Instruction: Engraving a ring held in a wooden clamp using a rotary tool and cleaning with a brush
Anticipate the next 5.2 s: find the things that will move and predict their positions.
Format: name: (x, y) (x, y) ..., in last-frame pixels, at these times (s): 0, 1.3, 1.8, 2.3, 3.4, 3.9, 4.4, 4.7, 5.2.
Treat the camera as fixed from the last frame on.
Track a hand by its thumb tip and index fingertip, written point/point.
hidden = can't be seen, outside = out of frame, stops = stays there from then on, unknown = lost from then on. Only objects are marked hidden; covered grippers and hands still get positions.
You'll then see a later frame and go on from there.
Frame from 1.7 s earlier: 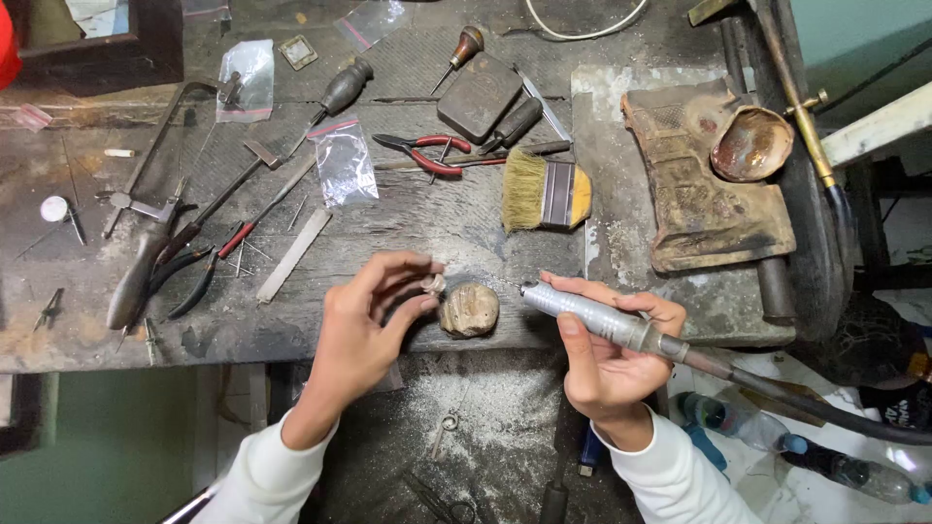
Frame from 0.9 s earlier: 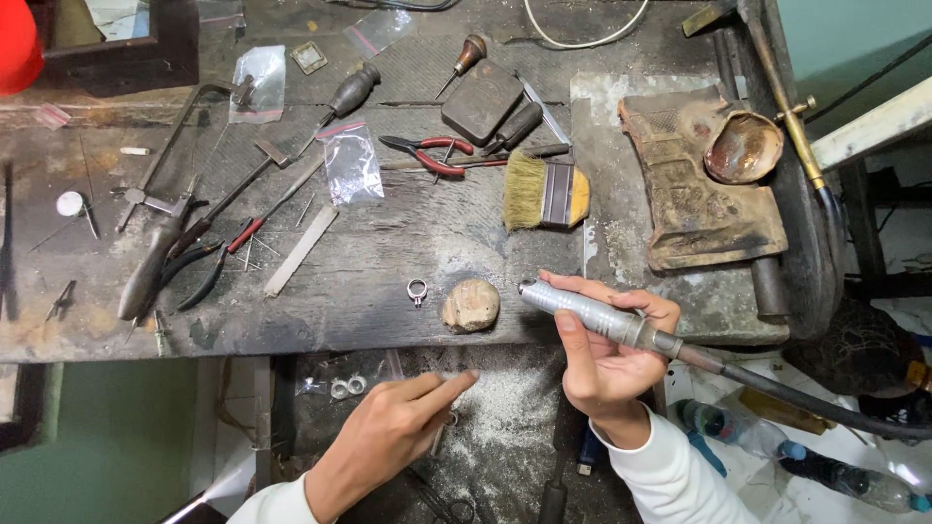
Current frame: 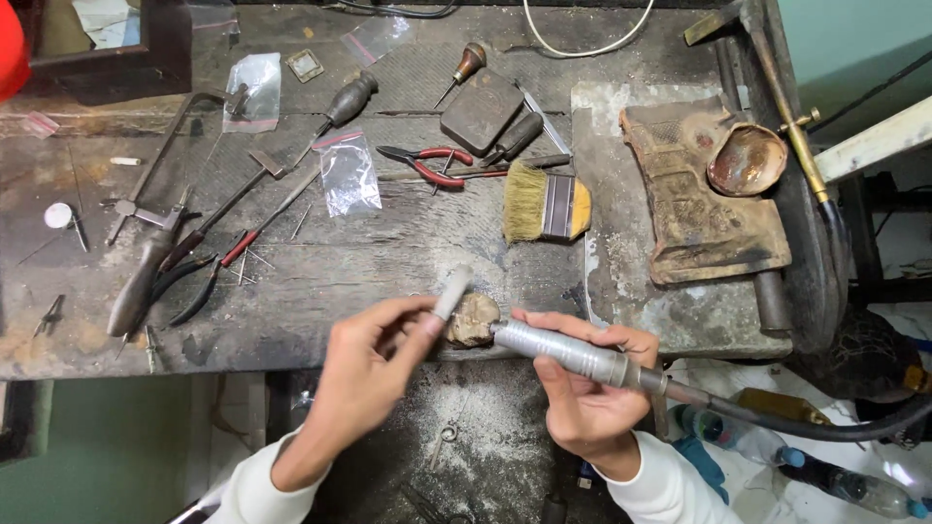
silver rotary tool handpiece: (574, 355) (602, 327) (598, 332) (595, 330) (590, 330) (586, 330) (584, 327) (587, 323) (585, 331)
flat pale gray sanding strip: (450, 297) (281, 242) stops
left hand: (436, 329)/(443, 304) (461, 303)/(479, 281) (472, 300)/(477, 299) (471, 299)/(464, 303) (469, 301)/(459, 303) (469, 300)/(456, 305) stops
right hand: (546, 362)/(595, 347) (571, 329)/(615, 314) (566, 332)/(611, 323) (561, 330)/(608, 321) (550, 328)/(598, 317) (540, 327)/(589, 315) (533, 325)/(581, 310) (534, 323)/(583, 308) (529, 325)/(575, 311)

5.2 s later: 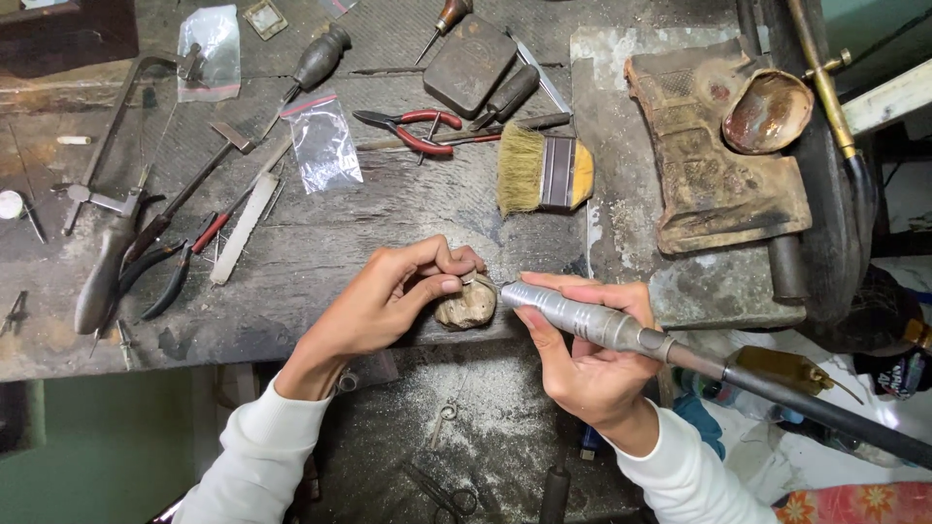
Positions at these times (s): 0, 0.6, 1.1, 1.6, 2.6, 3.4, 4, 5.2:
silver rotary tool handpiece: (584, 319) (584, 312) (585, 304) (630, 313) (587, 323) (582, 316) (583, 313) (590, 319)
left hand: (458, 282)/(439, 288) (457, 281)/(437, 287) (457, 280)/(437, 286) (448, 276)/(452, 280) (456, 284)/(456, 277) (458, 283)/(443, 290) (457, 284)/(437, 290) (451, 283)/(445, 285)
right hand: (523, 313)/(573, 297) (521, 309)/(575, 289) (526, 299)/(580, 284) (590, 305)/(656, 309) (554, 322)/(607, 323) (531, 315)/(566, 297) (530, 311)/(567, 292) (540, 312)/(581, 302)

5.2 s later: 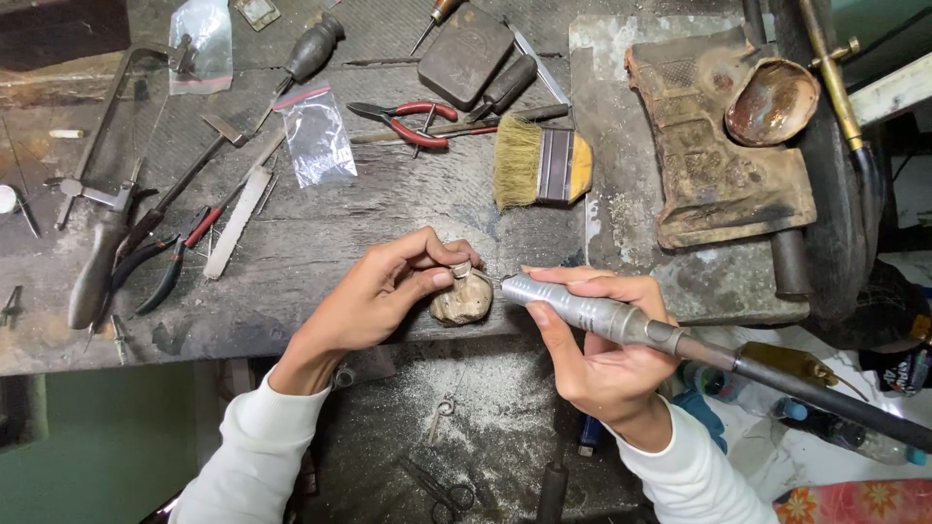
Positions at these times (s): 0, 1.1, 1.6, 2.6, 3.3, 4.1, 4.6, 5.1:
silver ring: (460, 269) (464, 271) (463, 270) (465, 270) (461, 267) (447, 249) (449, 252) (465, 268)
silver rotary tool handpiece: (587, 313) (578, 303) (594, 312) (578, 306) (611, 311) (615, 291) (606, 287) (594, 299)
left hand: (448, 276)/(442, 278) (454, 276)/(437, 283) (451, 278)/(440, 281) (455, 275)/(438, 283) (450, 274)/(442, 279) (427, 242)/(427, 254) (438, 255)/(440, 246) (456, 282)/(456, 273)
right hand: (536, 305)/(578, 295) (516, 302)/(554, 280) (536, 305)/(586, 289) (510, 302)/(548, 281) (551, 299)/(593, 285) (583, 284)/(652, 265) (579, 289)/(630, 270) (557, 301)/(614, 292)

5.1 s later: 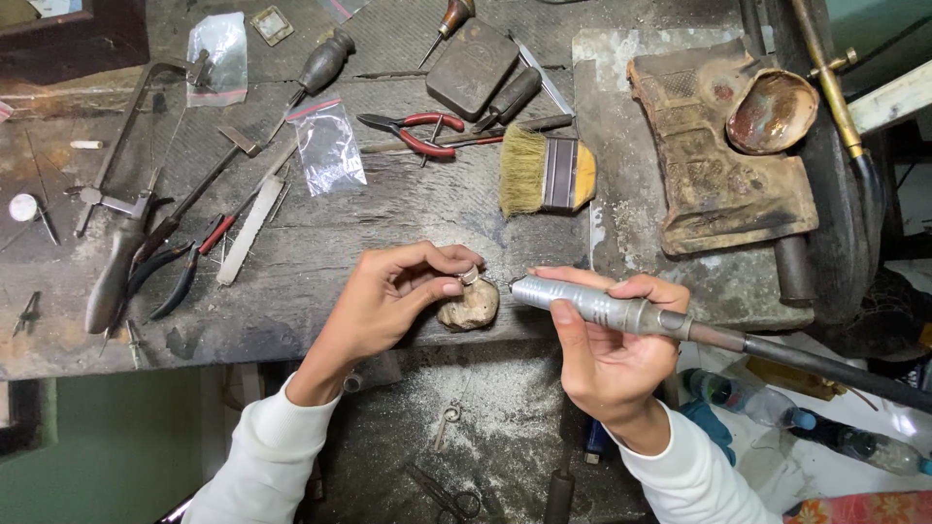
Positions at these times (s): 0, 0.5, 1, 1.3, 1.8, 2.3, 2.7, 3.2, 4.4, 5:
silver ring: (469, 275) (470, 276) (470, 279) (470, 277) (460, 293) (427, 397) (422, 435) (418, 426) (412, 431) (428, 441)
silver rotary tool handpiece: (596, 306) (588, 313) (587, 313) (591, 315) (745, 139) (716, 138) stops
wide brush with yellow handle: (549, 173) (549, 173) (549, 173) (549, 173) (549, 173) (549, 173) (544, 169) (500, 406) (541, 276) (545, 279)
left hand: (461, 290)/(460, 281) (461, 286)/(448, 292) (460, 287)/(450, 293) (461, 288)/(455, 290) (453, 316)/(447, 288) (435, 425)/(400, 396) (438, 447)/(396, 413) (427, 428)/(402, 393) (425, 442)/(421, 421) (438, 450)/(441, 439)
right hand: (560, 307)/(616, 299) (537, 311)/(589, 294) (529, 315)/(582, 294) (536, 317)/(586, 298) (763, 159)/(751, 134) (521, 205)/(578, 133) (511, 206)/(580, 144) (541, 422)/(521, 416) (586, 291)/(564, 259) (606, 243)/(514, 272)

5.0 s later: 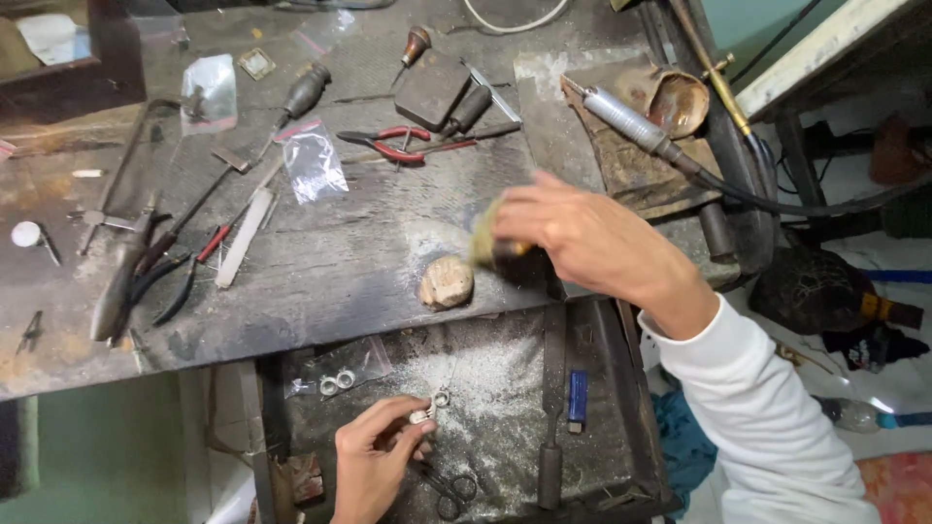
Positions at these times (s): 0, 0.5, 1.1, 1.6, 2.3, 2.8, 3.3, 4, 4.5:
silver ring: (421, 415) (423, 417) (426, 419) (404, 410) (405, 408) (401, 403) (406, 406) (407, 412) (397, 408)
wide brush with yellow handle: (507, 245) (493, 346) (562, 240) (544, 313) (517, 306) (545, 140) (533, 167) (512, 290) (511, 301)
left hand: (430, 423)/(432, 412) (433, 424)/(434, 412) (435, 427)/(436, 413) (419, 420)/(415, 394) (417, 422)/(413, 395) (408, 412)/(406, 394) (415, 414)/(414, 396) (417, 422)/(418, 399) (396, 414)/(391, 383)
right hand: (553, 209)/(480, 241) (534, 355)/(495, 338) (595, 251)/(545, 222) (581, 335)/(546, 305) (560, 317)/(529, 292) (571, 151)/(556, 128) (547, 184)/(546, 176) (537, 304)/(507, 283) (553, 322)/(485, 301)

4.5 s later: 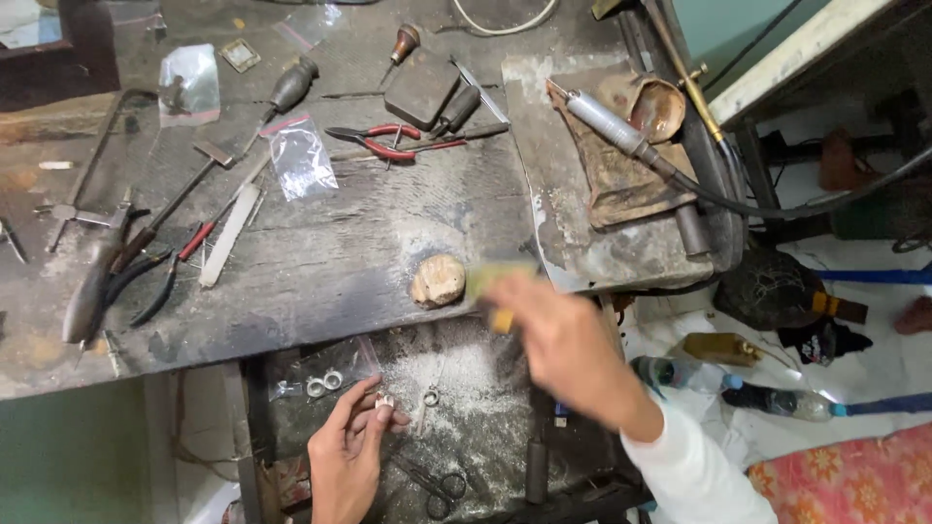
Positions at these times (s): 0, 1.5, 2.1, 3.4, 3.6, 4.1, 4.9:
silver ring: (384, 403) hidden (348, 405) (332, 405) (334, 403) (332, 405) (393, 393)
wide brush with yellow handle: (499, 293) (437, 418) hidden (311, 282) (260, 239) (283, 307) (454, 374)
left hand: (383, 409)/(378, 378) (398, 417)/(400, 390) (355, 410)/(352, 393) (341, 411)/(338, 392) (342, 412)/(338, 390) (345, 412)/(333, 394) (405, 403)/(395, 384)
right hand: (539, 313)/(476, 293) (451, 437)/(454, 416) (467, 204)/(450, 181) (375, 264)/(321, 266) (331, 222)/(284, 249) (319, 299)/(309, 311) (491, 392)/(476, 375)

